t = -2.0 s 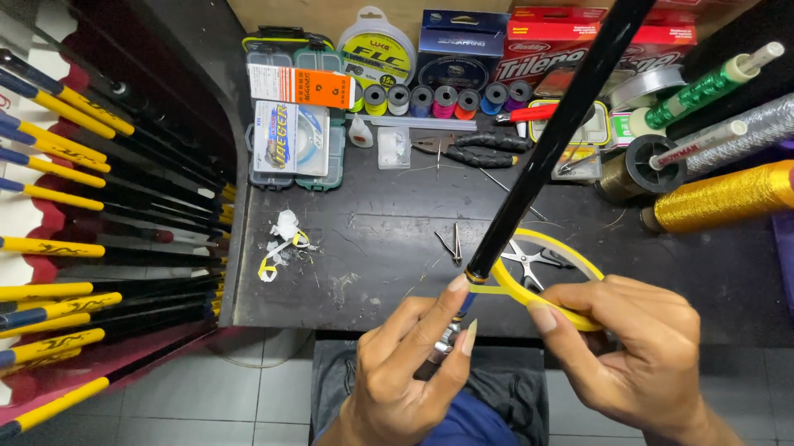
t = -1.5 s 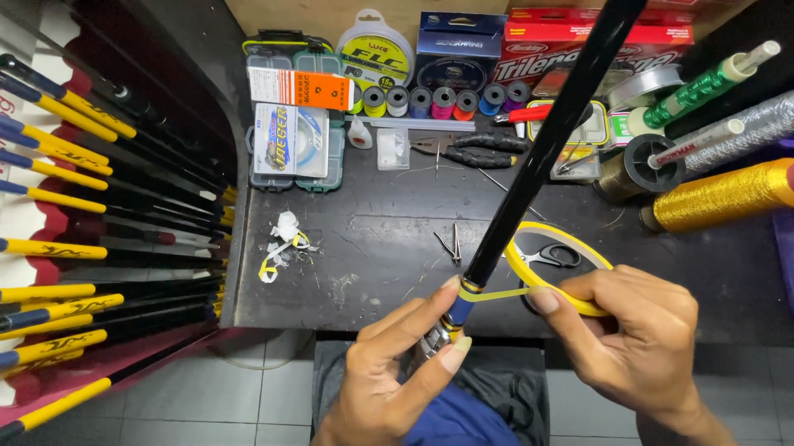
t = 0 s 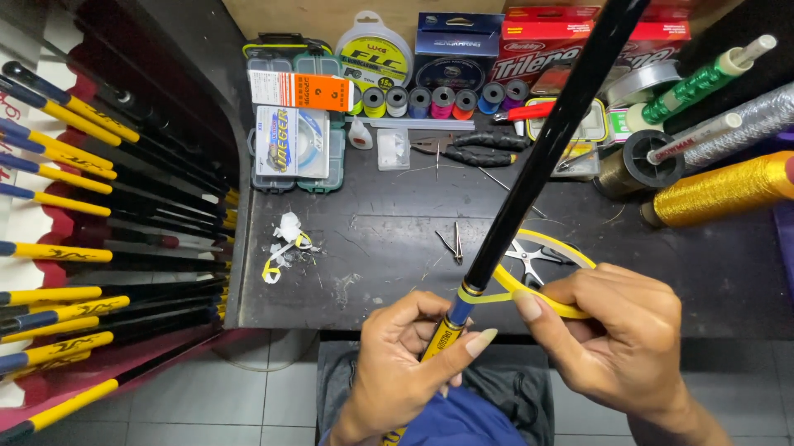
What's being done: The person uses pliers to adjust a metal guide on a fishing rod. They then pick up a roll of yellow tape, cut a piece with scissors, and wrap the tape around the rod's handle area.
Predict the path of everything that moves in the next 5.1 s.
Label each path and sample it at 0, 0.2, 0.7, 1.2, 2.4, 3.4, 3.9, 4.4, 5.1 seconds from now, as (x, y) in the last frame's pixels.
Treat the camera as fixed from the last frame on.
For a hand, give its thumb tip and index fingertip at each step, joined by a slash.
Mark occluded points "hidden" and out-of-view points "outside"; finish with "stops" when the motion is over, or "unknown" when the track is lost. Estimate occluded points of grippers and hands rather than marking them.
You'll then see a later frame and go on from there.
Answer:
black and yellow fishing rod: (515, 208) (513, 210) (519, 218) (517, 218) (472, 222) (549, 231) (512, 227) (486, 224) (526, 250)
roll of yellow tape: (547, 273) (541, 275) (527, 281) (520, 288) (437, 309) (462, 298) (438, 302) (419, 305) (438, 286)
left hand: (484, 342)/(459, 332) (475, 344)/(484, 331) (477, 364)/(470, 287) (474, 323)/(490, 311) (429, 327)/(428, 325) (445, 312)/(459, 310) unknown
right hand: (523, 296)/(540, 313) (517, 297)/(530, 315) (510, 308)/(527, 328) (506, 319)/(523, 334) (550, 279)/(530, 277) (680, 298)/(669, 287) unknown

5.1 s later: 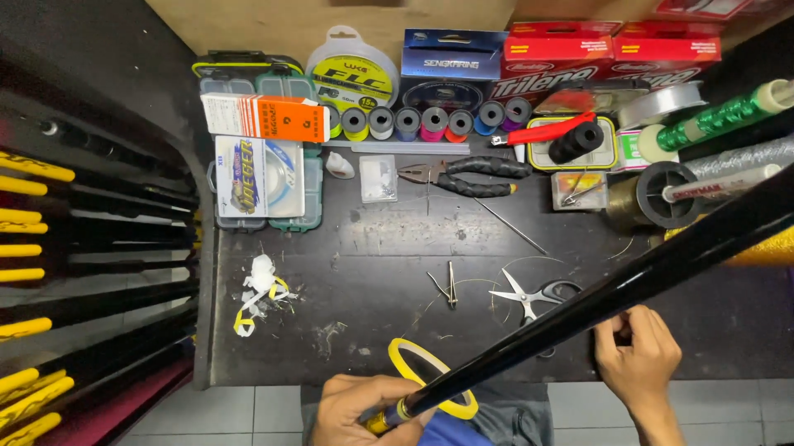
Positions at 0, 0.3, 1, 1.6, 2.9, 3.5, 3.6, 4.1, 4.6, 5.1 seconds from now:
black and yellow fishing rod: (533, 337) (517, 320) (484, 329) (472, 310) (487, 301) (483, 314) (482, 313) (510, 315) (521, 332) (518, 328)
roll of yellow tape: (433, 378) (426, 377) (408, 383) (407, 385) (414, 372) (418, 388) (417, 388) (451, 391) (510, 348) (507, 349)
black-handled scissors: (528, 299) (528, 299) (531, 309) (546, 312) (483, 401) (560, 322) (562, 315) (550, 376) stops
left hand: (431, 407)/(431, 397) (420, 406)/(427, 398) (413, 413)/(409, 397) (406, 413)/(403, 402) (431, 403)/(433, 394) (429, 409)/(426, 397) (426, 411)/(422, 399) (459, 422)/(457, 417) (437, 430)/(460, 408) (425, 410)/(467, 415)
right hand: (609, 310)/(617, 337) (603, 305)/(606, 300) (539, 357)/(545, 300) (569, 355)/(562, 304) (562, 435)/(501, 384) (581, 366)/(568, 305) (579, 355)/(572, 300) (481, 430)/(455, 413) (545, 381)/(514, 381) (542, 383)/(512, 379)

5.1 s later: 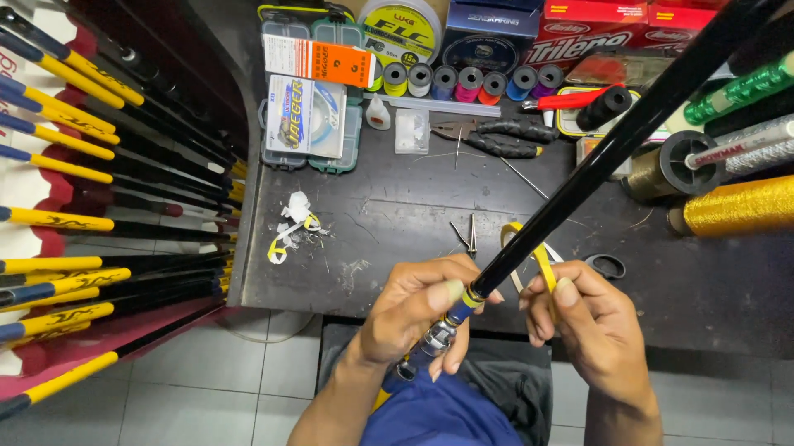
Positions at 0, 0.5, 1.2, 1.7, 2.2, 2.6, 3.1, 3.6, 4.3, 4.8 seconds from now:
black and yellow fishing rod: (546, 221) (549, 223) (542, 209) (548, 213) (553, 204) (552, 206) (526, 193) (553, 213) stops
roll of yellow tape: (530, 263) (533, 266) (574, 257) (580, 254) (608, 249) (561, 255) (550, 266) (554, 290) (553, 301) (546, 300)
left hand: (455, 289)/(491, 302) (473, 297)/(499, 307) (417, 247)/(511, 236) (423, 255)/(513, 238) (475, 263)/(503, 223) (504, 322)/(491, 263) (502, 318)/(447, 193) (506, 325)/(476, 247) (496, 313)/(480, 274) (498, 309)/(491, 289)
right hand: (561, 289)/(531, 293) (565, 284)/(534, 288) (488, 318)/(553, 284) (510, 297)/(567, 274) (586, 282)/(591, 257) (609, 293)/(585, 244) (605, 270)/(588, 246) (557, 300)/(554, 286) (535, 305)/(544, 286) (530, 306)/(538, 287)

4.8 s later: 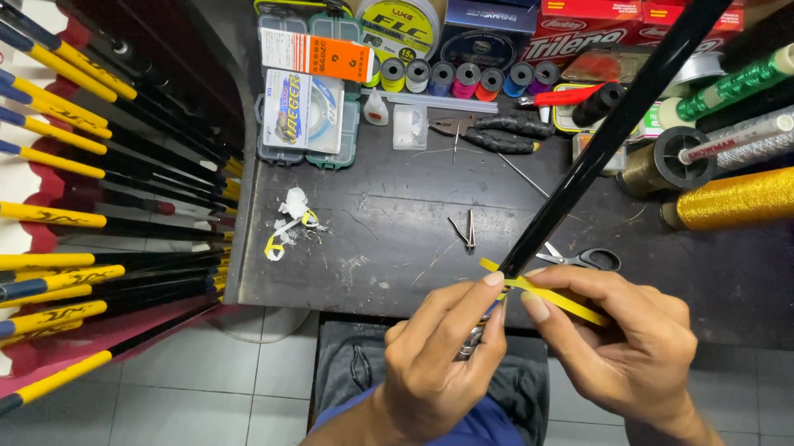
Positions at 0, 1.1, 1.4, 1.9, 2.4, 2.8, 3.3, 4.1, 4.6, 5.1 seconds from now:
roll of yellow tape: (546, 292) (544, 296) (549, 299) (545, 297) (543, 296) (542, 295) (542, 293) (591, 278) (588, 281) (586, 288)
left hand: (499, 301)/(494, 280) (495, 299)/(495, 277) (496, 300)/(494, 275) (497, 296)/(498, 278) (495, 296)/(498, 274) (494, 293)/(498, 271) (492, 295)/(498, 271) (493, 323)/(489, 276) (489, 338)/(496, 277) (505, 339)/(479, 280)
right hand: (531, 299)/(538, 279) (532, 302)/(538, 280) (539, 305)/(546, 285) (533, 301)/(540, 282) (531, 301)/(540, 281) (531, 301)/(539, 278) (529, 299)/(536, 279) (582, 296)/(594, 316) (572, 296)/(593, 322) (566, 307)/(593, 334)

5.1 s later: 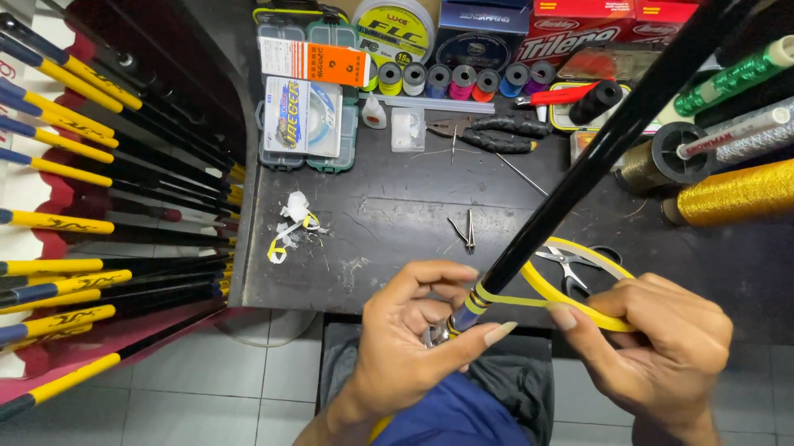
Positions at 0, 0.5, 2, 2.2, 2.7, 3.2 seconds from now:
black and yellow fishing rod: (548, 216) (550, 216) (577, 222) (582, 225) (589, 218) (589, 212)
roll of yellow tape: (579, 282) (571, 280) (559, 288) (559, 287) (551, 282) (537, 276)
left hand: (500, 335)/(473, 277) (498, 321)/(497, 298) (495, 335)/(513, 286) (489, 332)/(512, 289) (499, 305)/(518, 295) (498, 309)/(517, 290)
right hand: (560, 302)/(588, 329) (551, 297)/(580, 326) (536, 310)/(566, 337) (535, 313)/(563, 336) (521, 315)/(565, 333) (516, 308)/(550, 322)

